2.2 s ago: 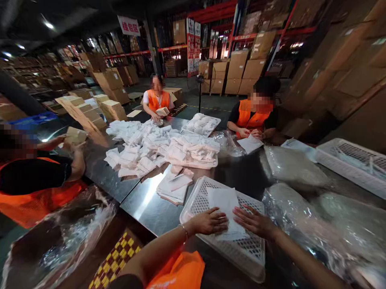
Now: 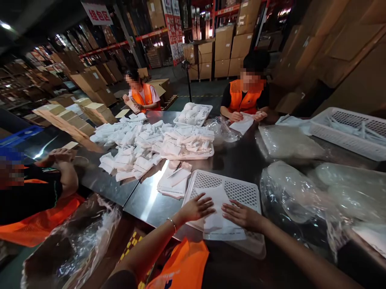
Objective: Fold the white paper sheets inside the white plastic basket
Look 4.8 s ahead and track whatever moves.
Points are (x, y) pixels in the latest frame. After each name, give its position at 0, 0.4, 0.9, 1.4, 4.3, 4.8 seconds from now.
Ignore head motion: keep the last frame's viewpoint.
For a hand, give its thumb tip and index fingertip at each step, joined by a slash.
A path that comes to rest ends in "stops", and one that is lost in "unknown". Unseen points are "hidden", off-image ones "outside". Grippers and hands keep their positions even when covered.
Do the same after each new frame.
white perforated plastic basket: (224, 209) (224, 209) (224, 209) (224, 209) (238, 210) (237, 208)
white paper sheet: (220, 214) (217, 212) (217, 206) (216, 196) (81, 156) (81, 156)
folded white paper packet: (178, 177) (178, 177) (178, 177) (178, 177) (178, 177) (169, 173)
left hand: (209, 213)/(215, 211) (206, 213)/(213, 210) (210, 218)/(213, 214) (202, 196)/(205, 206) (203, 197)/(202, 187) (173, 183)/(175, 182)
right hand: (233, 218)/(223, 215) (230, 211)/(219, 209) (232, 212)/(225, 211) (231, 201)/(234, 212) (273, 231)/(272, 225) unknown

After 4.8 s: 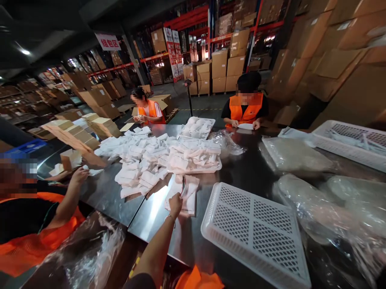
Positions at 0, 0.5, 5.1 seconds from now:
folded white paper packet: (176, 189) (106, 186) (106, 186)
left hand: (180, 200)/(182, 199) (193, 219)/(196, 214) (230, 226)/(219, 214)

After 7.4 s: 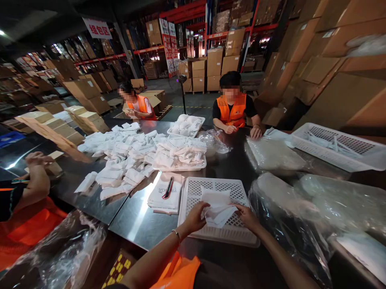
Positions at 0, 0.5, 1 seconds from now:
left hand: (205, 218)/(210, 207) (205, 222)/(214, 211) (208, 222)/(215, 218)
right hand: (234, 210)/(227, 207) (234, 215)/(227, 211) (236, 219)/(226, 218)

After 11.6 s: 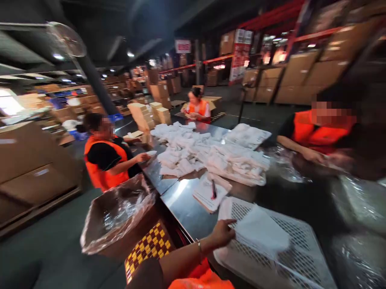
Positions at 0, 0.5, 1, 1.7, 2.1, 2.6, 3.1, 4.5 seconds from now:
white paper sheet: (261, 230) (263, 245) (262, 251) (263, 255) (266, 256) (264, 253) (264, 245) (268, 242)
left hand: (234, 236)/(237, 224) (239, 246)/(241, 250) (275, 242)/(286, 238) (270, 242)/(280, 234) (271, 250)/(280, 242) (246, 251)/(257, 251) (247, 254)/(256, 256) (247, 241)/(249, 246)

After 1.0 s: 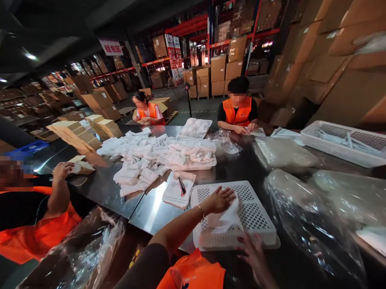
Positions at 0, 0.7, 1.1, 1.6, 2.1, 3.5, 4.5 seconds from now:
white paper sheet: (224, 215) (226, 217) (228, 217) (226, 216) (225, 209) (226, 206) (225, 204)
left hand: (230, 203)/(235, 195) (228, 204)/(232, 195) (229, 210)/(233, 201) (215, 223)/(222, 217) (216, 224)/(222, 222) (213, 215)/(216, 217) (208, 199)/(211, 207)
right hand: (239, 227)/(248, 226) (240, 229)/(248, 223) (261, 239)/(259, 229) (239, 215)/(228, 215) (240, 227)/(228, 224) (242, 222)/(233, 217) (240, 207)/(239, 215)

